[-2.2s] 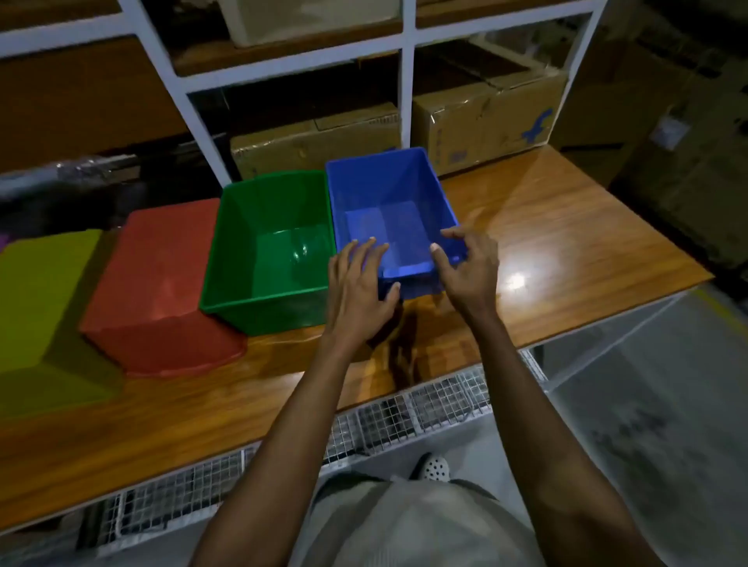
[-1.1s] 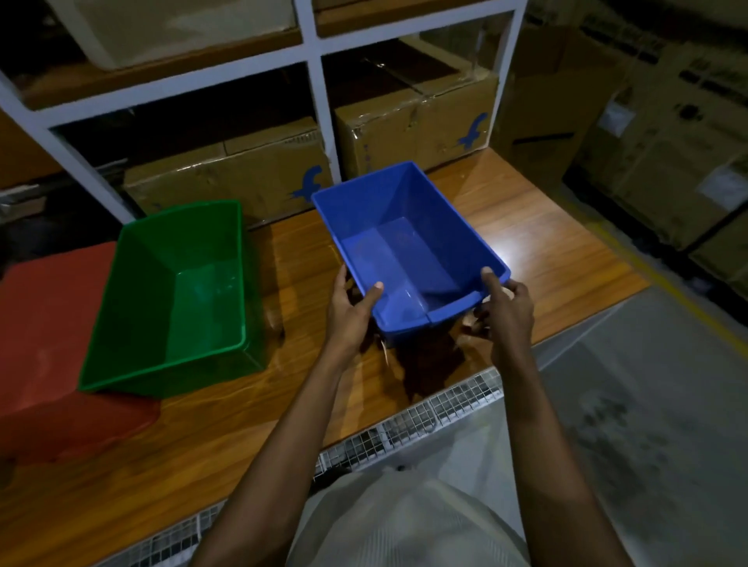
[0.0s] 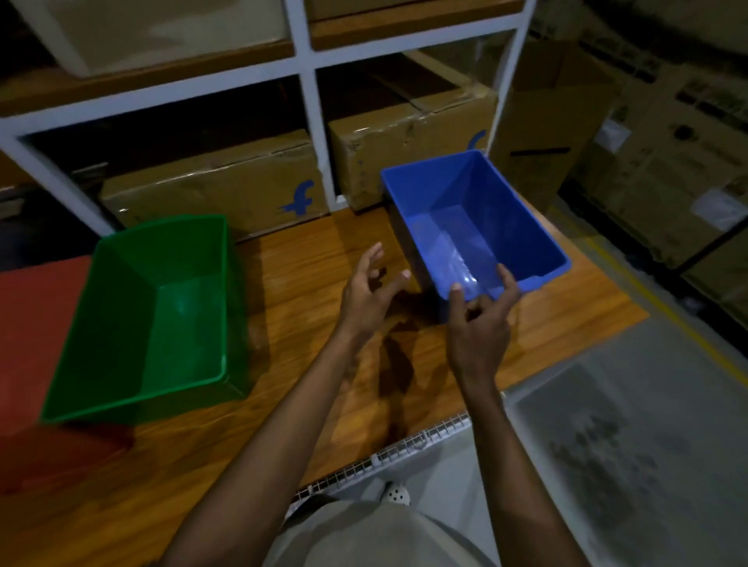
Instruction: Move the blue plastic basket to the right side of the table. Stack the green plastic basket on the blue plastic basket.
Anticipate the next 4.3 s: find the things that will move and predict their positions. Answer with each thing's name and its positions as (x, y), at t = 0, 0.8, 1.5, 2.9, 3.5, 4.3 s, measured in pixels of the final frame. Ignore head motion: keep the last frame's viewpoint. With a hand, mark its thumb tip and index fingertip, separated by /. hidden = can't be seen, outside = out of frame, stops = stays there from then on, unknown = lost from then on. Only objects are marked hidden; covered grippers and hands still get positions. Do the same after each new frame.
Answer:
blue plastic basket: (470, 230) (395, 240) stops
green plastic basket: (152, 318) (168, 308) (235, 251) (265, 268) (300, 208) (486, 167)
left hand: (408, 270)/(381, 243) (95, 379)/(63, 368) (109, 331)/(121, 308) (165, 295)/(98, 287) (210, 315)/(210, 303) (456, 233)/(439, 228)
right hand: (463, 283)/(505, 269) (193, 347)/(230, 318) (267, 329)/(277, 318) (355, 321)/(365, 294) (270, 297)/(343, 293) (517, 221)/(554, 221)

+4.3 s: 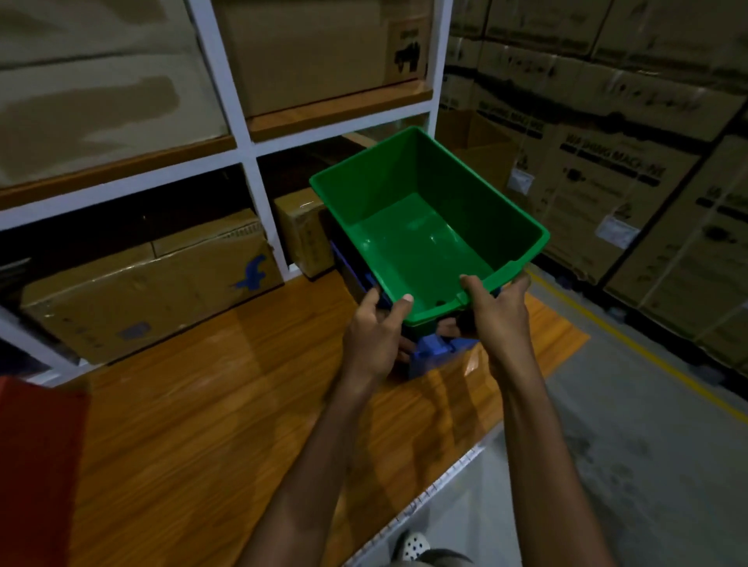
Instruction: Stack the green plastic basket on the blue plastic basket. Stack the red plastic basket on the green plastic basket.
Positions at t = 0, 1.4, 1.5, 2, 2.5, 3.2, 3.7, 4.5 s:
green plastic basket: (425, 228) (430, 275) (431, 274) (427, 271) (315, 320) stops
red plastic basket: (39, 468) (39, 468) (39, 468) (39, 468) (39, 468) (39, 468) (57, 462) (184, 418)
left hand: (411, 296)/(394, 291) (401, 321)/(366, 310) (401, 318)/(369, 306) (401, 321)/(369, 308) (319, 335)/(297, 324) outside outside outside
right hand: (463, 277)/(494, 271) (487, 310)/(519, 288) (475, 310)/(497, 281) (465, 318)/(466, 294) (349, 337)/(342, 311) outside outside (112, 444)/(128, 439)

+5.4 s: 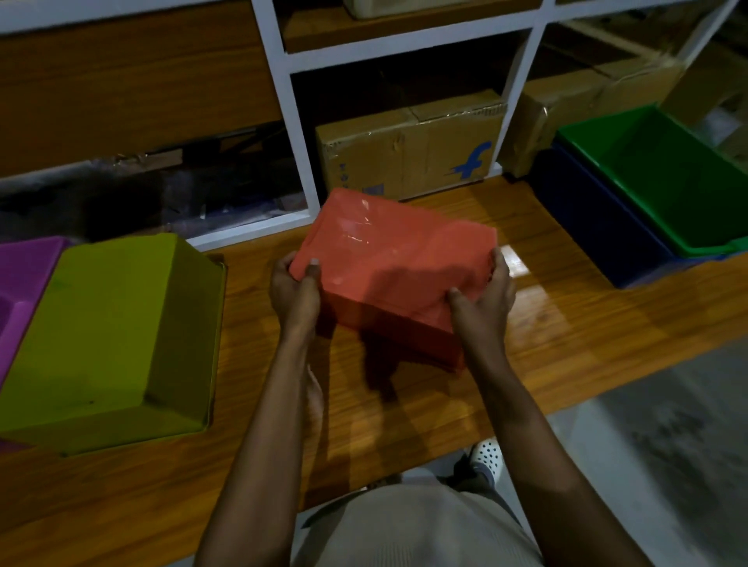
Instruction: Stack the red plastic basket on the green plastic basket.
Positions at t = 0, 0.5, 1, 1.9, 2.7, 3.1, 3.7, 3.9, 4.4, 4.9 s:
red plastic basket: (400, 269) (385, 191) (401, 206) (436, 266) (406, 282) (525, 206) (725, 100) (740, 111) (738, 138) (717, 165)
left hand: (313, 263)/(298, 257) (347, 262)/(330, 243) (371, 297)/(377, 275) (392, 300)/(404, 290) (362, 206)/(388, 190) (437, 196)/(423, 186) (649, 151)/(635, 167) (683, 129)/(656, 156) (677, 161)/(674, 175) (659, 187)/(649, 205)
right hand: (452, 291)/(499, 246) (515, 192)/(514, 210) (513, 168)/(480, 171) (537, 282)/(519, 277) (527, 273)/(537, 266) (621, 257)/(630, 260) outside outside outside outside

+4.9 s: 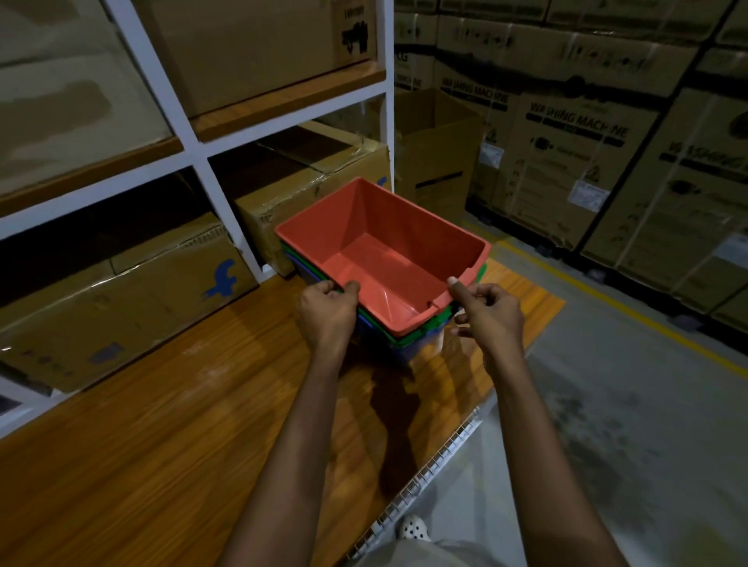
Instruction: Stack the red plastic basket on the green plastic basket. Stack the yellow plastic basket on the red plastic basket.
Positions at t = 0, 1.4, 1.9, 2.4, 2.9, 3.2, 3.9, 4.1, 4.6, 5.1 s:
red plastic basket: (382, 254) (364, 266) stops
yellow plastic basket: hidden hidden outside outside outside outside outside outside (65, 500) outside
left hand: (350, 284)/(349, 302) outside outside outside outside outside (105, 521)/(113, 483) (74, 472)/(67, 448) (93, 484)/(103, 473) outside
right hand: (454, 281)/(464, 298) outside/(63, 565) outside outside outside outside/(31, 531) (204, 481)/(239, 491) (215, 449)/(241, 480) (230, 384)/(269, 344) (201, 394)/(265, 369)

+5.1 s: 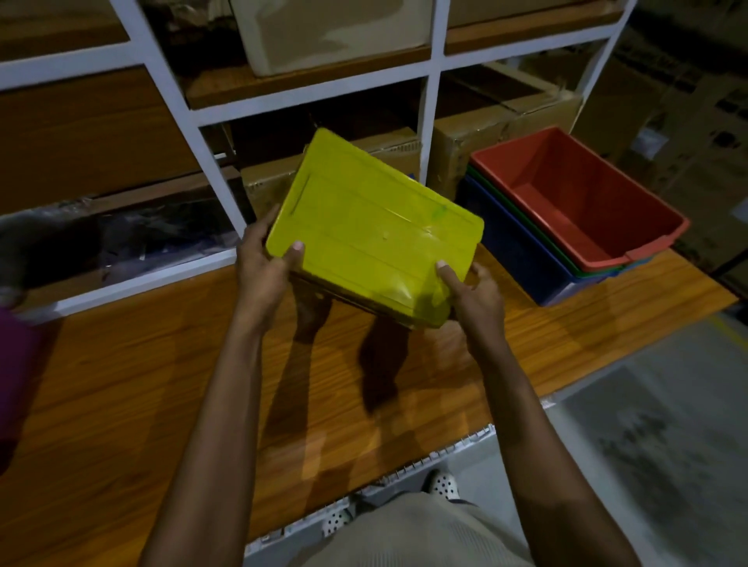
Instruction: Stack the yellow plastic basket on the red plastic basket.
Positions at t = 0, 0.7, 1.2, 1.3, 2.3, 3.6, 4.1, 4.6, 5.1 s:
yellow plastic basket: (374, 228) (407, 227) (400, 240) (398, 228) (377, 258) (430, 199) (568, 110) (631, 110) (617, 144)
left hand: (300, 235)/(280, 205) (287, 258)/(294, 232) (350, 278)/(289, 235) (372, 296)/(305, 241) (323, 230)/(323, 229) (477, 154)/(484, 89) (505, 202)/(499, 186) (594, 172)/(581, 170) (599, 194)/(571, 204)
right hand: (441, 256)/(461, 262) (488, 235)/(491, 236) (482, 243)/(490, 238) (517, 227)/(491, 234) (445, 268)/(472, 219) (503, 280)/(502, 272) (623, 203)/(625, 213) (692, 162)/(687, 175) (681, 183)/(677, 194)

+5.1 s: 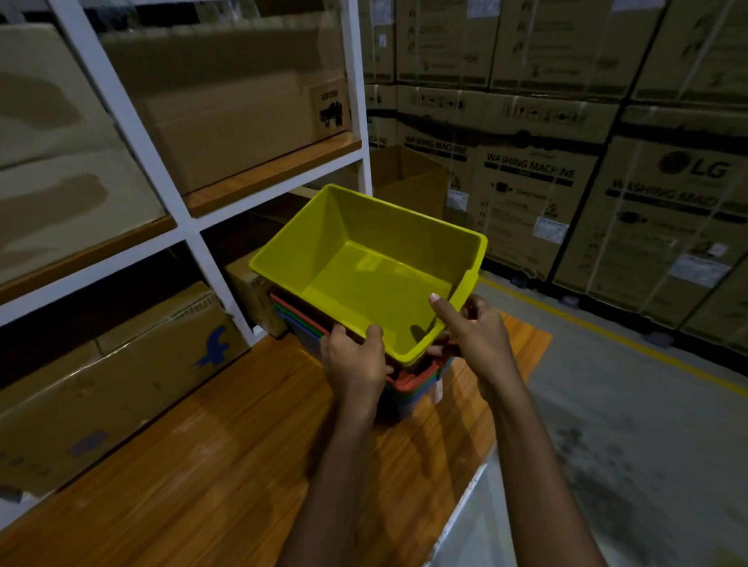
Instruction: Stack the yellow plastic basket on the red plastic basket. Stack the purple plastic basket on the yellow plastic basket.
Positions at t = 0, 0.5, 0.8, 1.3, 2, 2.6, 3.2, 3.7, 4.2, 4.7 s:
yellow plastic basket: (372, 271) (372, 300) (373, 307) (371, 309) (371, 309) hidden hidden hidden hidden hidden
left hand: (376, 322)/(364, 332) (372, 338)/(345, 343) (369, 341)/(321, 315) (367, 341)/(325, 319) outside unknown
right hand: (434, 296)/(442, 298) (434, 312)/(456, 318) (440, 319)/(469, 292) (429, 329)/(445, 305) outside outside outside outside outside outside

